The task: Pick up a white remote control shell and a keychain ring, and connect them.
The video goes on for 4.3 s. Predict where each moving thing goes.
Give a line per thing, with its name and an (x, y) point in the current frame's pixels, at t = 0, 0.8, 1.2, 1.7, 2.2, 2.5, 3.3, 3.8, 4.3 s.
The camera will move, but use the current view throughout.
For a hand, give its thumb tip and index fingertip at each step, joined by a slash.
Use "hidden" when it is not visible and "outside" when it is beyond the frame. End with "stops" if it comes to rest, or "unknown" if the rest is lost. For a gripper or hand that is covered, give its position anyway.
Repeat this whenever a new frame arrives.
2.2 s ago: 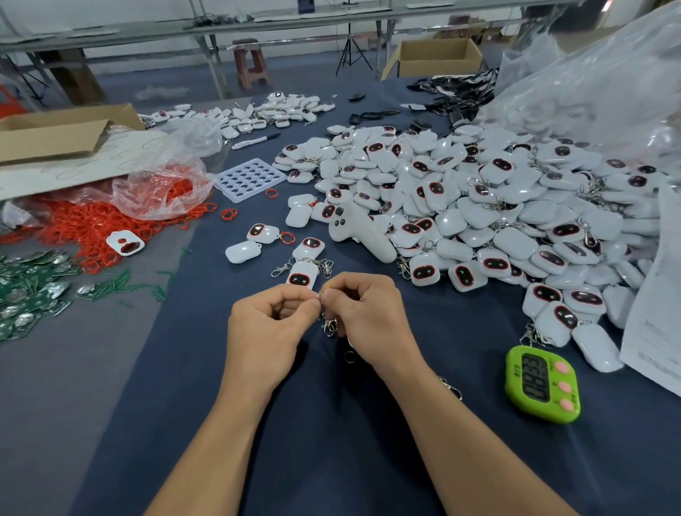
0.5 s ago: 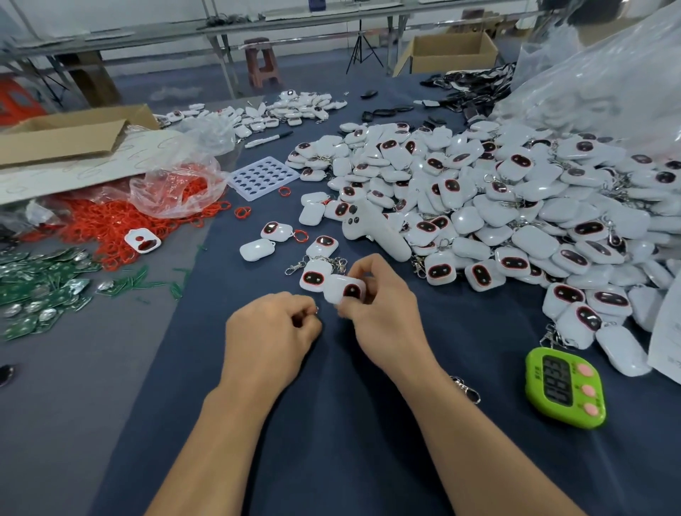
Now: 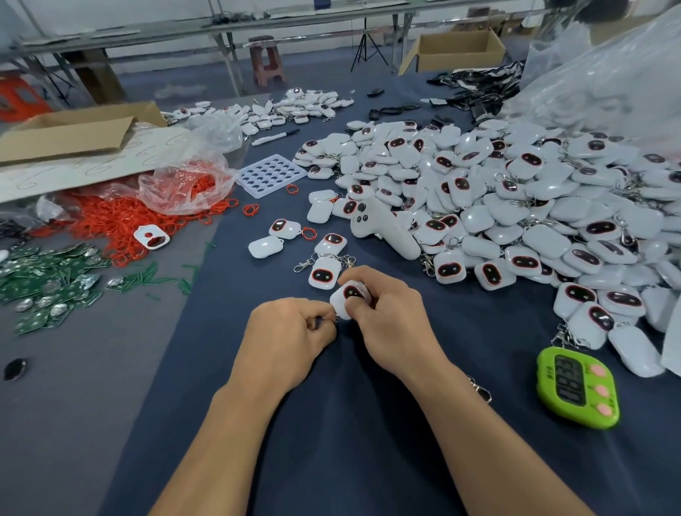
white remote shell with red-black buttons: (350, 299) (351, 307) (350, 308) (358, 299) (354, 307) (369, 303) (365, 319) (369, 318) (365, 323)
metal keychain ring with clasp: (334, 318) hidden hidden (331, 306) (335, 318) (324, 307) (337, 305) (338, 317) (332, 321)
left hand: (325, 326)/(322, 330) (326, 329)/(322, 335) (327, 329)/(323, 332) (339, 309)/(342, 285) (345, 316)/(351, 310) (325, 313)/(325, 303) (334, 304)/(339, 288) (330, 322)/(337, 314) (325, 327)/(334, 319)
right hand: (351, 296)/(338, 288) (353, 301)/(340, 298) (351, 304)/(343, 301) (360, 300)/(352, 287) (356, 307)/(345, 296) (370, 298)/(359, 293) (339, 306)/(339, 304) (346, 313)/(339, 312) (341, 314)/(337, 317)

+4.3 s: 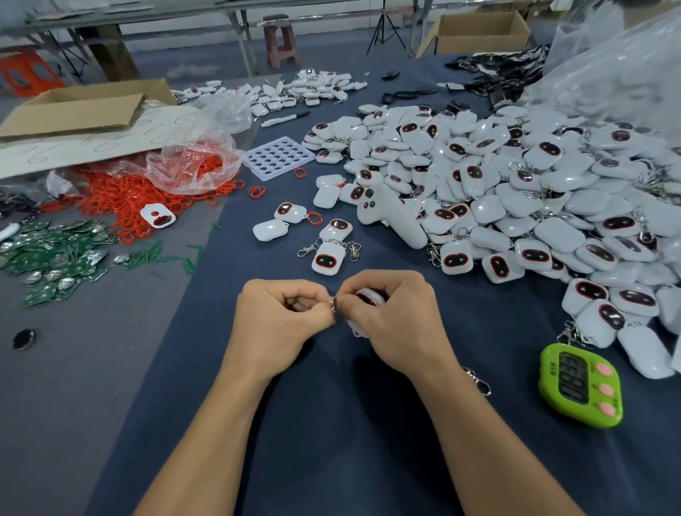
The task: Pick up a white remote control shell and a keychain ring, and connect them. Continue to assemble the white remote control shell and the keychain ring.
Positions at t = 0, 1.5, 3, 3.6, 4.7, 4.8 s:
white remote shell with red-black buttons: (366, 310) (362, 291) (362, 284) (363, 285) (345, 259) (345, 259)
metal keychain ring with clasp: (333, 306) (335, 294) (336, 289) (336, 290) hidden hidden
left hand: (325, 312)/(335, 304) (342, 298)/(348, 288) (326, 291)/(318, 319) (329, 293)/(314, 319) (320, 295)/(340, 276) (320, 291)/(342, 282)
right hand: (342, 300)/(338, 303) (364, 288)/(358, 279) (362, 283)/(359, 269) (360, 286)/(359, 271) (293, 231)/(272, 206) (285, 240)/(267, 223)

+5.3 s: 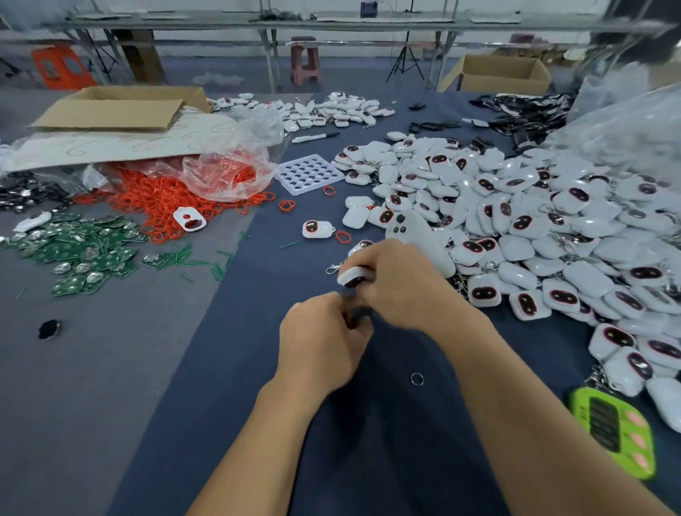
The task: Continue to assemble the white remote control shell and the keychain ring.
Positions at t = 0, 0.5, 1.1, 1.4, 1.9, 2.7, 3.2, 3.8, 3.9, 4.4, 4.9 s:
white remote shell with red-black buttons: (355, 277) (453, 308) (455, 312) (444, 323) (439, 330) (443, 327) (440, 329) (442, 333) (443, 333) (444, 340) (444, 342)
metal keychain ring with clasp: hidden (415, 350) (406, 344) (392, 319) (389, 326) (398, 323) (392, 326) (397, 332) (400, 335) (400, 351) (398, 352)
left hand: (363, 313)/(359, 326) (414, 359)/(423, 354) (412, 342)/(408, 327) (387, 317)/(390, 326) (384, 313)/(395, 323) (392, 325)/(405, 308) (387, 318)/(394, 311) (392, 332)/(400, 325) (395, 338)/(402, 329) (394, 355)/(404, 346) (390, 359)/(402, 351)
right hand: (364, 281)/(342, 285) (436, 305)/(437, 296) (435, 317)/(435, 301) (410, 327)/(410, 321) (394, 328)/(395, 325) (400, 318)/(397, 319) (394, 324)/(394, 322) (404, 327)/(400, 326) (406, 328)/(402, 329) (407, 341)/(402, 347) (405, 339)/(402, 346)

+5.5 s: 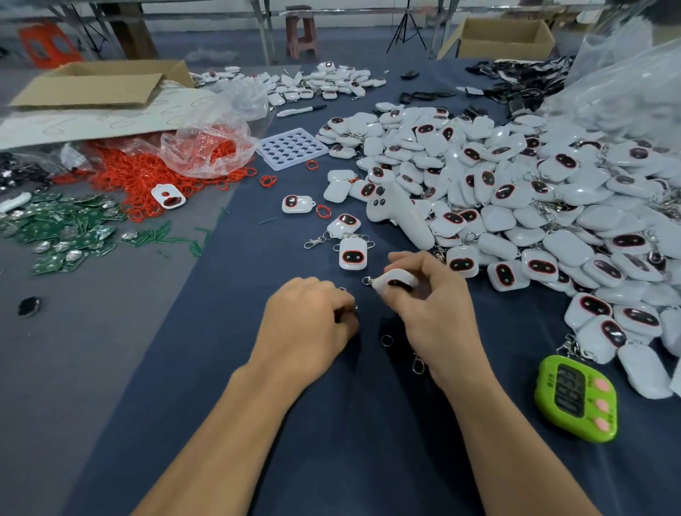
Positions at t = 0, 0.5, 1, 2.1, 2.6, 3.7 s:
white remote shell with red-black buttons: (395, 282) (372, 291) (373, 300) (386, 280) (385, 281) (404, 285)
metal keychain ring with clasp: (352, 305) (350, 300) (351, 303) (363, 300) (362, 297) (376, 295)
left hand: (348, 319)/(343, 324) (347, 314)/(355, 315) (345, 321)/(338, 328) (360, 288)/(365, 301) (362, 286)/(371, 294) (350, 293)/(355, 282)
right hand: (382, 285)/(383, 277) (366, 289)/(361, 274) (365, 299)/(362, 287) (383, 277)/(382, 266) (385, 275)/(379, 267) (400, 283)/(391, 269)

